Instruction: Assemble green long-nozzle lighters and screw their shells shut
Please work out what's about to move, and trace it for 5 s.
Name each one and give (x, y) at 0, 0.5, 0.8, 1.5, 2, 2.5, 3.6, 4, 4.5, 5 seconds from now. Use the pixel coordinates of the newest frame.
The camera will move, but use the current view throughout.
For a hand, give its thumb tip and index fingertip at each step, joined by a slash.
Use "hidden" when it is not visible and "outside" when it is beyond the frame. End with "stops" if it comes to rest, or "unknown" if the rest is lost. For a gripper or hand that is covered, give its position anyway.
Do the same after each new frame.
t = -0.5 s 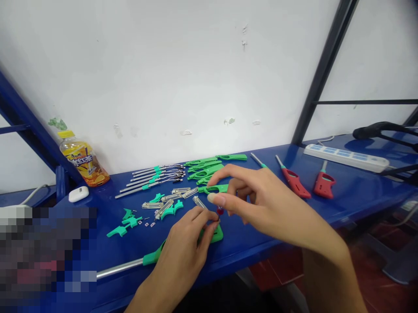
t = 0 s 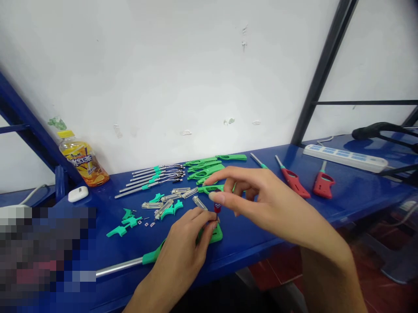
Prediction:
small screwdriver with red and purple handle: (217, 207) (216, 206) (214, 206) (217, 199) (219, 197) (214, 206) (218, 203) (230, 191) (219, 202) hidden
assembled green long-nozzle lighter: (163, 250) (162, 250) (161, 250) (160, 251) (161, 251) (161, 250) (161, 249) (160, 250) (169, 244) (170, 225)
left hand: (213, 222)/(220, 229) (214, 222)/(220, 228) (214, 221)/(221, 231) (213, 222)/(221, 229) (214, 222)/(223, 227) (213, 222)/(219, 231) (211, 223)/(218, 230) (214, 226)/(219, 232) (159, 260)/(188, 231) (149, 229)/(181, 210)
right hand: (211, 195)/(208, 195) (210, 188)/(212, 198) (205, 194)/(199, 191) (202, 199)/(215, 194) (208, 202)/(206, 188) (208, 199)/(192, 192) (203, 189)/(211, 197) (223, 176)/(229, 184) (224, 206)/(223, 202) (195, 226)/(205, 231)

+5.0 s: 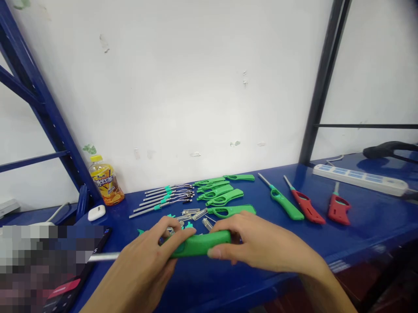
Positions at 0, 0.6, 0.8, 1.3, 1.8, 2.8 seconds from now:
assembled green long-nozzle lighter: (185, 247) (176, 209) (168, 221) (208, 242) (196, 217) (187, 220)
left hand: (165, 251)/(195, 231) (165, 205)/(168, 194) (168, 207)/(169, 198) (205, 231)/(208, 226) (209, 219)/(208, 218) (209, 225)/(204, 222)
right hand: (210, 249)/(219, 255) (201, 224)/(186, 204) (184, 259)/(164, 228) (215, 183)/(208, 201) (201, 195)/(194, 200) (198, 226)/(183, 214)

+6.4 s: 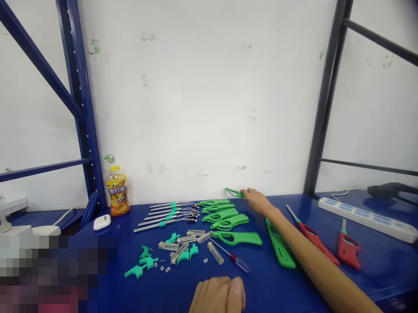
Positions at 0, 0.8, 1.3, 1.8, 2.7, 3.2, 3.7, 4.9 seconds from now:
green lighter shell half (base): (239, 195) (209, 245) (208, 254) (209, 278) (215, 264) (214, 295) (215, 297) (201, 297)
green lighter shell half (cover): (239, 193) (210, 242) (231, 204) (245, 197) (248, 199) (248, 204) (248, 208) (243, 213)
left hand: (231, 276)/(241, 312) (192, 229)/(191, 224) (184, 225)/(186, 220) (184, 229)/(188, 226) (192, 256)/(194, 254) (178, 278)/(182, 290) (197, 291)/(196, 286) unknown
right hand: (240, 201)/(240, 194) (219, 254)/(208, 237) (235, 214)/(230, 203) (241, 200)/(242, 195) (244, 203)/(245, 198) unknown

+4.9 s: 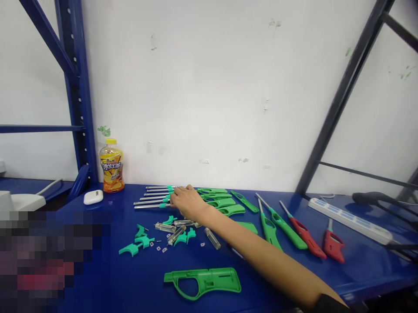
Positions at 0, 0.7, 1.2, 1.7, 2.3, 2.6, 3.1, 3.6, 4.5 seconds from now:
metal nozzle tube with teal collar and wires: (163, 205) (212, 171) (216, 239) (200, 242) (185, 247) (170, 262) (158, 276) (160, 273) (165, 273)
right hand: (173, 208)/(171, 199) (227, 171)/(224, 172) (239, 234)/(233, 235) (225, 241)/(220, 235) (213, 247)/(210, 246) (192, 265)/(188, 266) (183, 278)/(182, 284) (208, 264)/(197, 256) (221, 265)/(220, 270)

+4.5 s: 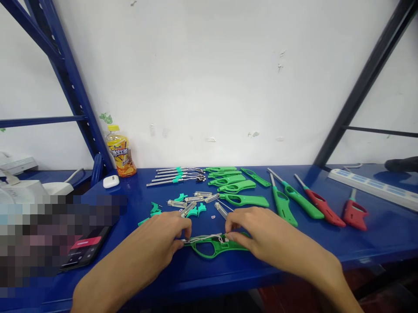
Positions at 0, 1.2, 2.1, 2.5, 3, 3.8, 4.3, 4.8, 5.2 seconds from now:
teal plastic trigger: (192, 212) (192, 212) (192, 212) (192, 212) (192, 212) (193, 211) (212, 243) (215, 245) (215, 244)
left hand: (179, 241)/(185, 244) (177, 239)/(180, 249) (179, 240)/(184, 248) (189, 234)/(191, 239) (184, 217)/(182, 221) (182, 208)/(180, 216) (198, 235)/(198, 247) (201, 239)/(200, 252) (197, 235)/(201, 247)
right hand: (230, 235)/(229, 238) (226, 245)/(230, 251) (229, 246)/(236, 253) (231, 256)/(234, 252) (230, 248)/(232, 252) (232, 242)/(235, 251) (233, 240)/(237, 249) (231, 245)/(236, 251) (231, 245)/(236, 250)

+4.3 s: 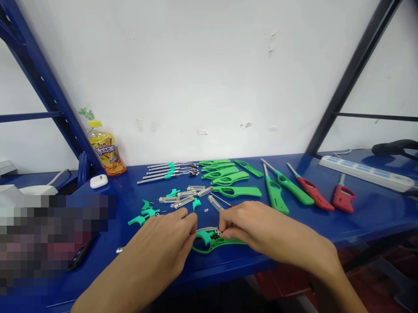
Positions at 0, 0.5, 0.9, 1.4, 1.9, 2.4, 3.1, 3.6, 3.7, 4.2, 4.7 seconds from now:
left hand: (190, 230)/(189, 241) (193, 234)/(193, 246) (189, 230)/(194, 241) (192, 226)/(195, 235) (191, 226)/(197, 239) (203, 235)/(199, 242) (195, 234)/(197, 241) (192, 230)/(197, 238) stops
right hand: (224, 233)/(228, 241) (222, 238)/(227, 242) (222, 238)/(228, 242) (223, 237)/(227, 240) (224, 240)/(230, 240) (227, 234)/(232, 239) (236, 230)/(234, 243) (232, 232)/(234, 245) (230, 235)/(231, 244) (224, 239)/(231, 245) (221, 251)/(228, 245)

